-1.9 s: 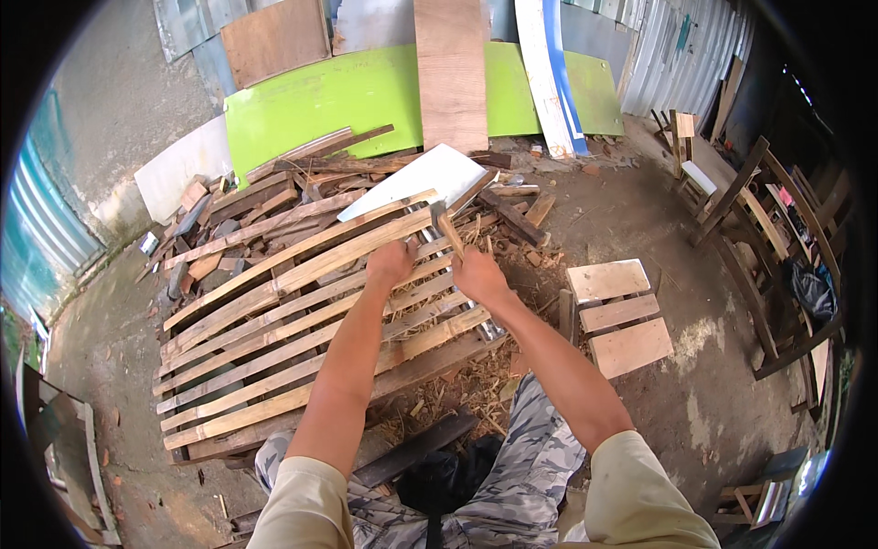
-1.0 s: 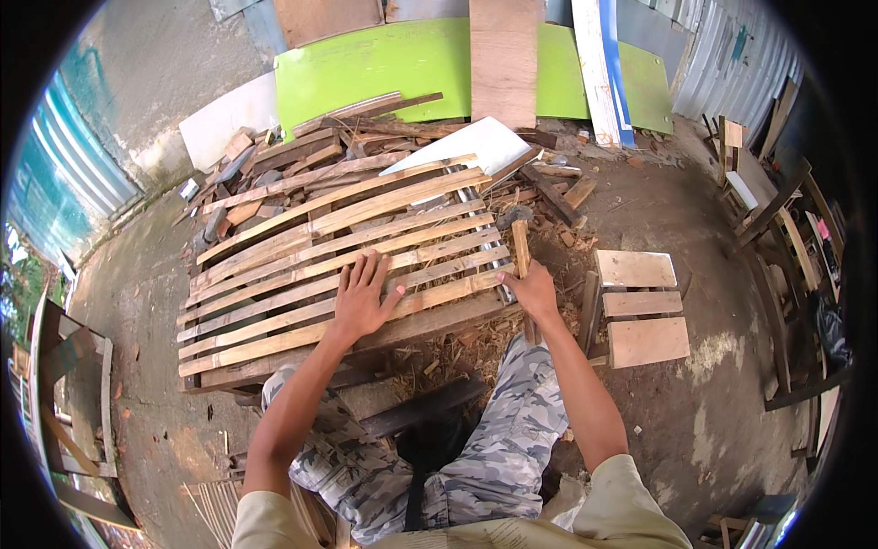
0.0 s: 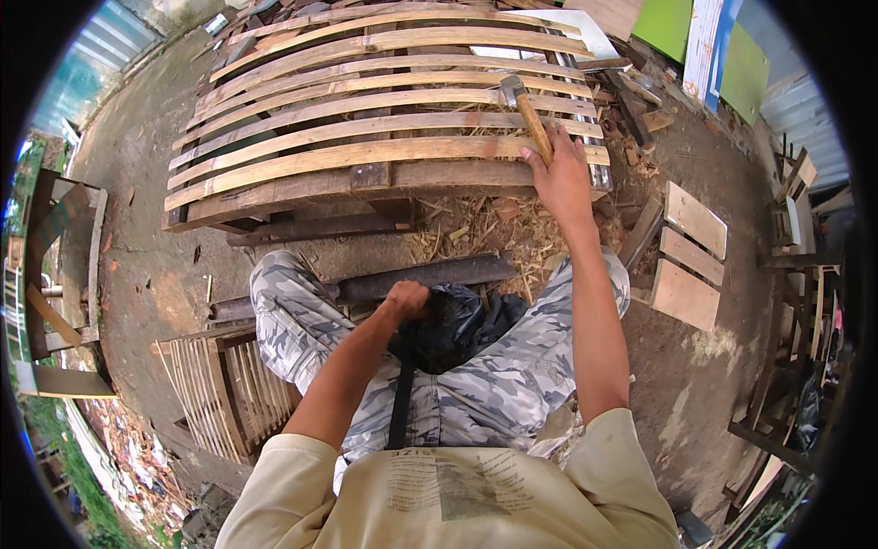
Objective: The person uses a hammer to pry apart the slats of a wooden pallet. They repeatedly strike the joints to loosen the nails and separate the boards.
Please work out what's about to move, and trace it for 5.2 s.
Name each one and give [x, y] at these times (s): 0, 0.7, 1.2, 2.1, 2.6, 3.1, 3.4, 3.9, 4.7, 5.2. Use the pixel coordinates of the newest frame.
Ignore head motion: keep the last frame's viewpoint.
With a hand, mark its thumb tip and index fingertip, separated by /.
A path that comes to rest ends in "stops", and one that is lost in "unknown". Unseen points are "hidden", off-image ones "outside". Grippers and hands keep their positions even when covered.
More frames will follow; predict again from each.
claw hammer with wooden handle: [531, 121] [533, 126] [538, 138] [506, 145] [573, 34] [577, 48] [575, 50] [597, 60] [594, 57] [586, 52]
narrow bamboo slat: [391, 44] [391, 44] [391, 44] [391, 44] [391, 44] [371, 51] [372, 55] [396, 53] [413, 47] [420, 47]
left hand: [429, 311]/[420, 302] [448, 306]/[447, 310] [455, 308]/[456, 310] [421, 324]/[418, 323] [387, 53]/[383, 51] [388, 63]/[385, 59] [376, 63]/[372, 60] [365, 64]/[359, 62] [404, 44]/[399, 43] [556, 57]/[560, 48]
right hand: [524, 150]/[553, 125] [533, 152]/[557, 129] [536, 163]/[560, 138] [518, 175]/[540, 150] [565, 53]/[579, 50] [572, 65]/[584, 57] [571, 72]/[582, 68] [578, 73]/[580, 73] [570, 73]/[578, 76] [568, 70]/[577, 74]

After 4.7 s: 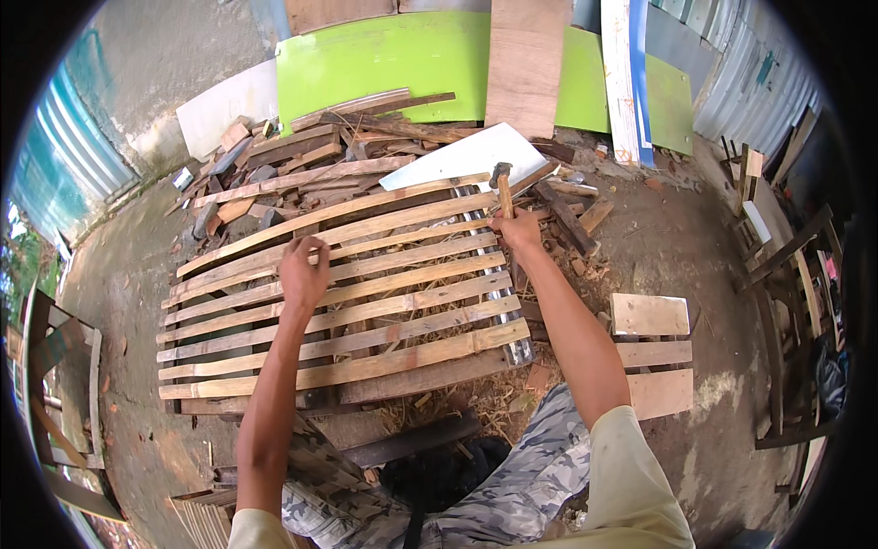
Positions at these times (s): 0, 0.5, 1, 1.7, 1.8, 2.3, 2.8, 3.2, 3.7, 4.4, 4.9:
left hand: [322, 249]/[318, 248] [463, 219]/[466, 206] [469, 216]/[470, 211] stops
right hand: [485, 222]/[493, 220] [481, 222]/[492, 220] [477, 221]/[489, 220] [480, 222]/[490, 221] [480, 222]/[490, 221] [482, 222]/[493, 222] [483, 221]/[493, 222] [504, 215]/[514, 218] [498, 227]/[506, 221] stops

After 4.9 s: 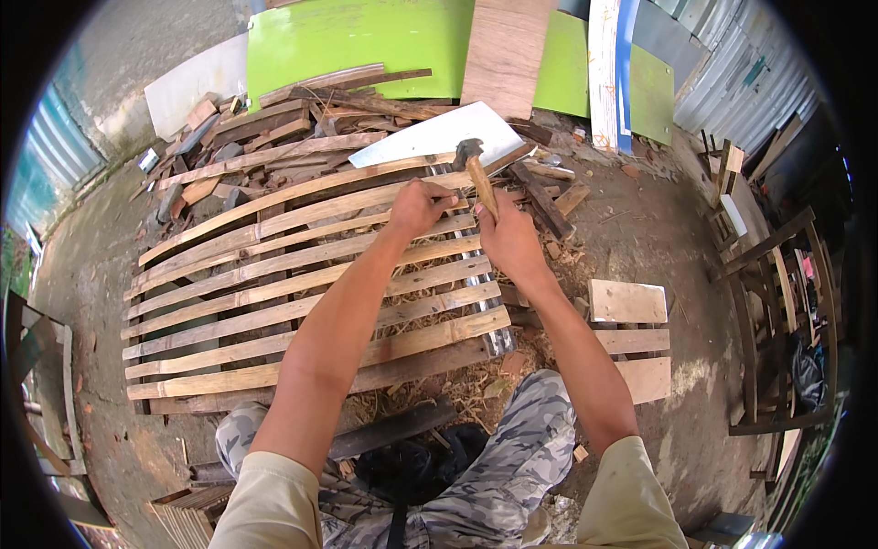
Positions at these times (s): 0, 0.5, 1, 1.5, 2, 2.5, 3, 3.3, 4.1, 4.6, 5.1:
claw hammer with wooden handle: [480, 180] [474, 190] [477, 194] [477, 194] [475, 190] [480, 186] [492, 169] [485, 176] [484, 195] [504, 152] [482, 203]
left hand: [455, 201]/[448, 195] [457, 203]/[450, 197] [456, 203]/[449, 198] [458, 203]/[451, 199] [456, 204]/[450, 198] [456, 204]/[451, 200] [434, 197]/[437, 193] stops
right hand: [481, 208]/[489, 204] [476, 214]/[485, 208] [482, 208]/[492, 200] [478, 216]/[489, 209] [480, 215]/[491, 208] [480, 216]/[491, 214] [483, 201]/[494, 200] [477, 213]/[491, 213] [489, 220]/[502, 223] [488, 191]/[501, 202] [479, 219]/[498, 230]

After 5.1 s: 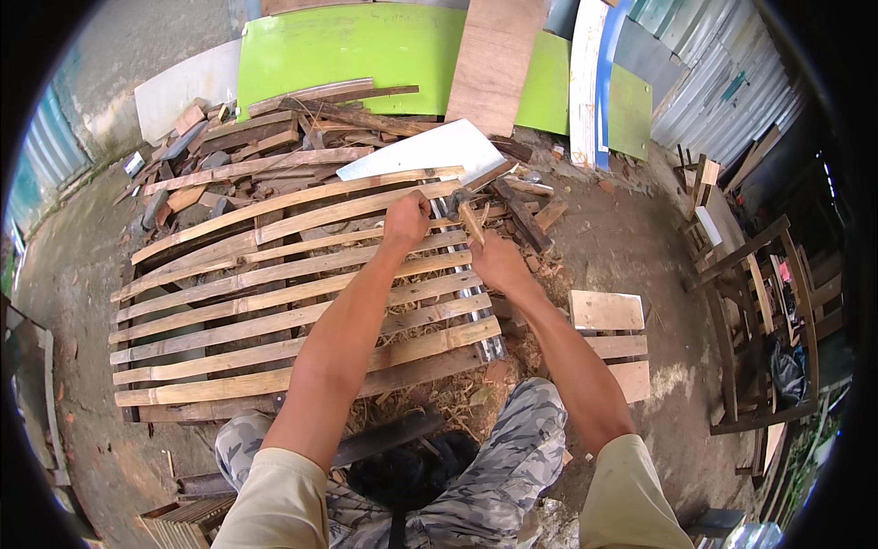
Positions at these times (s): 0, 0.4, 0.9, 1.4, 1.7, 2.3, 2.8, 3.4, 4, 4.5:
claw hammer with wooden handle: [469, 220] [469, 205] [505, 192] [477, 208] [466, 220] [474, 206] [464, 221] [464, 261] [426, 279] [431, 284]
wide bamboo slat: [288, 225] [288, 225] [288, 225] [288, 225] [288, 225] [288, 225] [288, 225] [288, 225] [269, 233] [279, 228]
left hand: [419, 214]/[423, 213] [418, 216]/[422, 214] [416, 217]/[420, 214] [416, 221]/[420, 217] [417, 222]/[421, 219] [413, 217]/[418, 218] [414, 218]/[418, 218] [398, 222]/[398, 213] [274, 240]/[267, 220] [304, 234]/[321, 212]
right hand: [467, 235]/[483, 245] [475, 222]/[488, 236] [486, 216]/[494, 231] [480, 226]/[494, 237] [473, 238]/[489, 245] [476, 230]/[491, 237] [465, 242]/[479, 249] [464, 283]/[480, 291] [434, 301]/[458, 272] [438, 304]/[459, 277]

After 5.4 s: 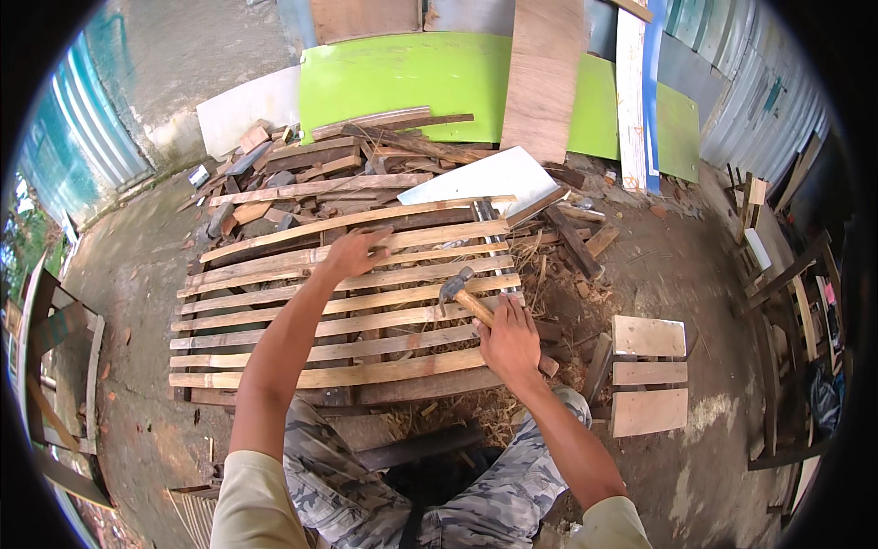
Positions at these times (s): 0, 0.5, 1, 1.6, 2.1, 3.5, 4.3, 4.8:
long curved bamboo slat: [354, 217] [354, 217] [354, 217] [354, 217] [354, 217] [360, 237] [348, 234] [346, 234]
left hand: [387, 253]/[391, 234] [385, 254]/[388, 239] [381, 253]/[387, 237] [313, 261]/[315, 245] [304, 260]/[306, 248] [324, 242]/[345, 231] [309, 245]/[323, 231] [300, 244]/[321, 230]

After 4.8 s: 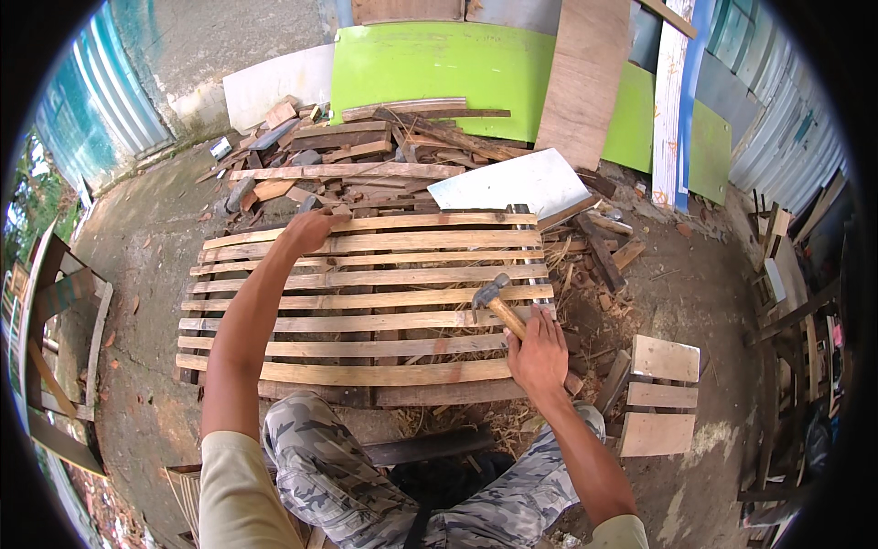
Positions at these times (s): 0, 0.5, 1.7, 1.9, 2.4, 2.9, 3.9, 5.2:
claw hammer with wooden handle: [503, 313] [503, 312] [509, 313] [507, 312] [508, 313] [510, 315] [505, 310] [537, 336]
long curved bamboo slat: [373, 222] [371, 222] [371, 222] [369, 221] [370, 220] [371, 222] [367, 222] [383, 237]
left hand: [325, 229]/[348, 216] [346, 227]/[358, 208] [346, 225]/[338, 219] [347, 224]/[343, 218] [345, 221]/[347, 216] [347, 217]/[344, 216] [342, 223]/[336, 207] [430, 470]/[430, 467]
right hand: [512, 334]/[534, 314] [512, 333]/[534, 311] [516, 334]/[535, 317] [517, 334]/[535, 317] [516, 335]/[536, 314] [517, 337]/[536, 320] [513, 332]/[533, 311] [532, 357]/[558, 345]

